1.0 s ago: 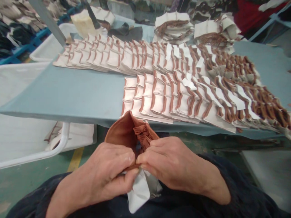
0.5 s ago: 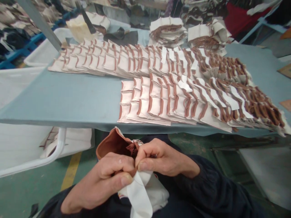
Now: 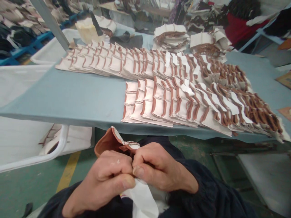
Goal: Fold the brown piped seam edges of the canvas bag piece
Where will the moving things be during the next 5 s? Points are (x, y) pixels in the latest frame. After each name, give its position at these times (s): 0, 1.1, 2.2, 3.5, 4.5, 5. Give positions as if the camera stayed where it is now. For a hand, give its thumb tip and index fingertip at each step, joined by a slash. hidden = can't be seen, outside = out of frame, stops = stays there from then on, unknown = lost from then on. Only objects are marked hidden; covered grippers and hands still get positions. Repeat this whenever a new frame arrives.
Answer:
cream canvas bag piece with brown lining: (130, 163) (138, 169) (130, 172) (134, 162) (134, 163) (132, 164)
left hand: (137, 178)/(121, 187) (124, 166)/(98, 179) (134, 155)/(129, 163) (125, 144)/(134, 142) (133, 149)/(127, 159) (133, 148)/(123, 160)
right hand: (129, 176)/(141, 179) (147, 158)/(149, 153) (134, 154)/(140, 152) (134, 148)/(138, 148) (141, 148)/(140, 153) (139, 153)/(137, 155)

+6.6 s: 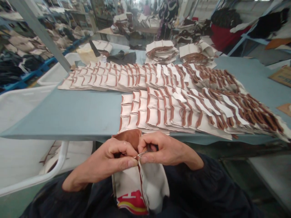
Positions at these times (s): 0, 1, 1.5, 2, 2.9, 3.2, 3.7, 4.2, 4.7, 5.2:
cream canvas bag piece with brown lining: (139, 171) (125, 174) (132, 169) (137, 164) (136, 160) (143, 158) (131, 169) (132, 171) (142, 169) (144, 169)
left hand: (139, 160)/(134, 168) (116, 154)/(113, 161) (122, 159)/(129, 156) (124, 150)/(131, 154) (118, 149)/(114, 160) (119, 157)/(129, 142) (131, 162)/(126, 168) (133, 169)/(127, 171) (135, 160)/(133, 166) (135, 149)/(128, 163)
right hand: (136, 163)/(141, 158) (120, 161)/(126, 160) (124, 158)/(135, 160) (136, 153)/(142, 161) (148, 149)/(154, 148) (138, 153)/(147, 152) (124, 172)/(134, 158) (127, 173)/(135, 163) (139, 161)/(142, 159) (138, 159)/(143, 157)

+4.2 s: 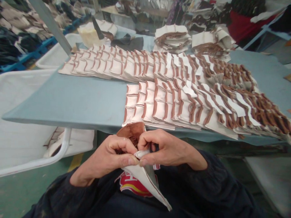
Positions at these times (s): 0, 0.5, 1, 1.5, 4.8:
cream canvas bag piece with brown lining: (142, 165) (150, 163) (152, 162) (150, 164) hidden
white label strip: (190, 90) (190, 90) (190, 90) (190, 90) (171, 103)
left hand: (143, 163)/(136, 164) (143, 153)/(140, 159) (144, 142)/(136, 156) (145, 147)/(133, 159) unknown
right hand: (136, 166)/(144, 156) (147, 154)/(150, 153) (146, 152)/(151, 151) (142, 155)/(148, 154) (188, 87)/(179, 106)

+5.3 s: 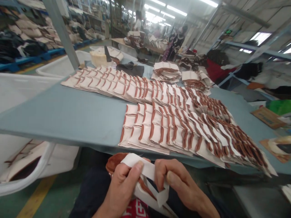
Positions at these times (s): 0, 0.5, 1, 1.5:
cream canvas bag piece with brown lining: (139, 185) (132, 175) (135, 185) (145, 195)
white label strip: (146, 170) (146, 172) (146, 167) (158, 170)
left hand: (143, 163)/(148, 173) (152, 183)/(154, 201) (153, 185)/(155, 200) (153, 188)/(140, 202)
right hand: (166, 175)/(162, 192) (146, 176)/(147, 178) (149, 167)/(146, 175) (161, 167)/(156, 174)

